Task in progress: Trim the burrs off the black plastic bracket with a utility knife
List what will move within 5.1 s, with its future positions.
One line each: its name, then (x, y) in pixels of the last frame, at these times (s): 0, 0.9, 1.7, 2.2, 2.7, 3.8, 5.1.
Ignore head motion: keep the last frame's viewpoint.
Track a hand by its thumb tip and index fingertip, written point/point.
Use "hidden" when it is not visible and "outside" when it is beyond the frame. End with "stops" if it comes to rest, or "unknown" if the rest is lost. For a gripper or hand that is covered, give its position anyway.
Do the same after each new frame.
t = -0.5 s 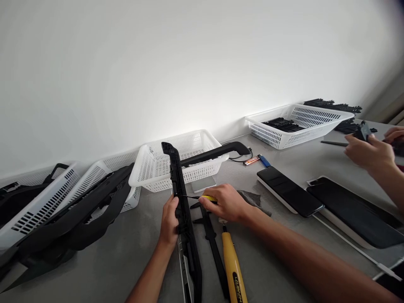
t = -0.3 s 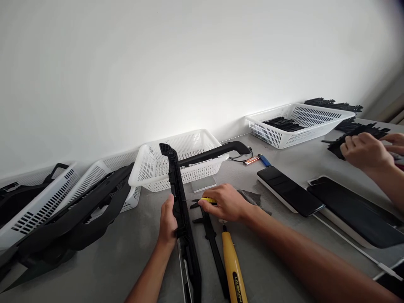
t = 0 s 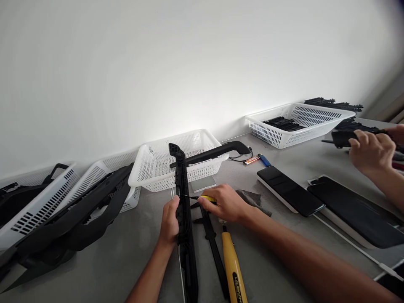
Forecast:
long black plastic bracket: hidden (185, 229) (188, 229) (188, 230) (186, 233) (185, 246) hidden

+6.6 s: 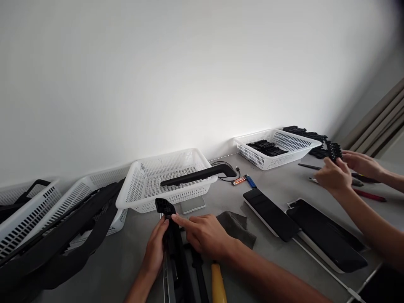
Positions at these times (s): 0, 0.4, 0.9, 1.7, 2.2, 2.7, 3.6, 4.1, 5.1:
long black plastic bracket: (178, 261) (177, 257) (176, 262) (172, 260) (175, 253) (173, 256) (174, 267) (176, 266) (176, 270)
left hand: (166, 220)/(169, 214) (165, 221)/(169, 215) (172, 221)/(176, 220) (170, 222)/(175, 223) (171, 225)/(175, 222) (170, 222)/(177, 226) (171, 224)/(171, 234) (180, 226)/(175, 239) (180, 225)/(175, 239)
right hand: (189, 232)/(172, 216) (192, 228)/(175, 213) (195, 224)/(178, 210) (195, 224)/(176, 214) (193, 228)/(175, 220) (195, 225)/(176, 215) (196, 222)/(180, 213) (194, 219)/(175, 214) (195, 216)/(179, 207)

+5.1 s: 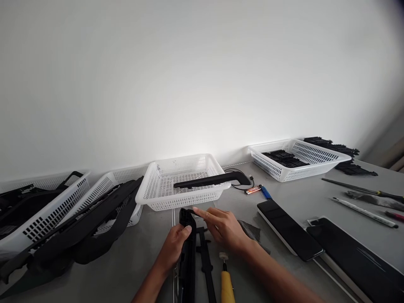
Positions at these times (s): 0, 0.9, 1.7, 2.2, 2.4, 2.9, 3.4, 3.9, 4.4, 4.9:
yellow and black utility knife: (211, 221) (213, 216) (213, 219) (215, 213) (215, 213) (213, 214) (212, 217) (214, 217) (213, 218) (217, 215)
left hand: (193, 225)/(187, 238) (197, 227)/(188, 240) (198, 226)/(196, 235) (198, 227)/(196, 236) (197, 227)/(198, 231) (193, 224)/(189, 234) (191, 222)/(188, 234) (188, 217)/(190, 225) (190, 219)/(191, 219) (190, 221)/(191, 213)
right hand: (208, 218)/(193, 208) (206, 215)/(207, 216) (203, 222)/(207, 216) (207, 215)/(209, 211) (206, 216)/(209, 211) (202, 217)/(207, 214) (202, 218)/(207, 215) (205, 219)/(209, 215) (205, 216)/(208, 218) (207, 214)/(210, 219)

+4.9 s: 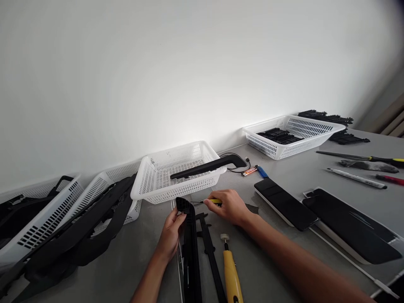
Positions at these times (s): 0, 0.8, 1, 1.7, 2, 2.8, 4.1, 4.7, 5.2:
long black plastic bracket: (191, 258) (191, 262) (190, 263) (187, 266) (188, 271) (188, 281) outside stops
yellow and black utility knife: (215, 201) (214, 201) (212, 207) (210, 214) (211, 220) (204, 216) (211, 224) (212, 234) (209, 227)
left hand: (187, 210)/(189, 202) (187, 211)/(189, 207) (187, 212)/(189, 208) (182, 214)/(186, 206) (182, 210)/(185, 207) (180, 238)/(174, 217) (177, 245)/(182, 238) stops
right hand: (204, 201)/(208, 205) (206, 203)/(209, 205) (205, 208)/(209, 208) (202, 215)/(208, 218) (202, 221)/(209, 224) (198, 219)/(203, 217) (214, 220)/(213, 222) (212, 229)/(215, 230) (212, 224)/(214, 225)

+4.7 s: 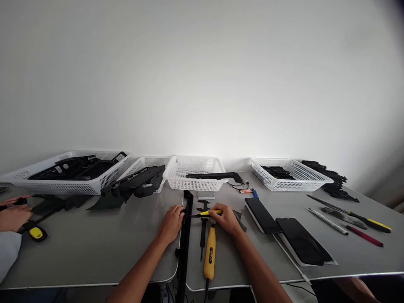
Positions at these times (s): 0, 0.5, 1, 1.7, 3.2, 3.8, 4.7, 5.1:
yellow and black utility knife: (207, 214) (207, 209) (202, 211) (202, 211) (207, 217) (205, 218) (204, 225) (204, 227)
right hand: (209, 209)/(209, 214) (209, 206)/(210, 211) (207, 208)/(207, 213) (206, 208)/(206, 213) (212, 206)/(219, 216) (209, 206)/(218, 215) (208, 212)/(215, 218) (208, 214)/(216, 219)

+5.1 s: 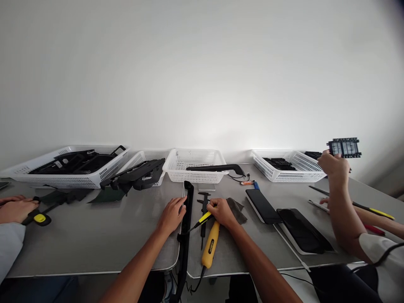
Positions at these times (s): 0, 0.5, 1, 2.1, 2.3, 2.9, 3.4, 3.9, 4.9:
yellow and black utility knife: (204, 218) (204, 208) (202, 208) (203, 209) (204, 213) (202, 218) (202, 221) (208, 242) (195, 283)
left hand: (184, 205)/(189, 196) (179, 207)/(188, 196) (178, 207)/(187, 197) (179, 207)/(188, 196) (179, 207)/(188, 196) (179, 207)/(188, 196) (180, 208)/(188, 196) (187, 207)/(189, 196) (190, 212)/(190, 201)
right hand: (208, 205)/(216, 210) (209, 197)/(217, 207) (207, 197)/(215, 207) (209, 198)/(217, 206) (209, 201)/(217, 208) (205, 203)/(214, 211) (206, 205)/(215, 215) (210, 246)/(211, 245) (236, 255)/(233, 247)

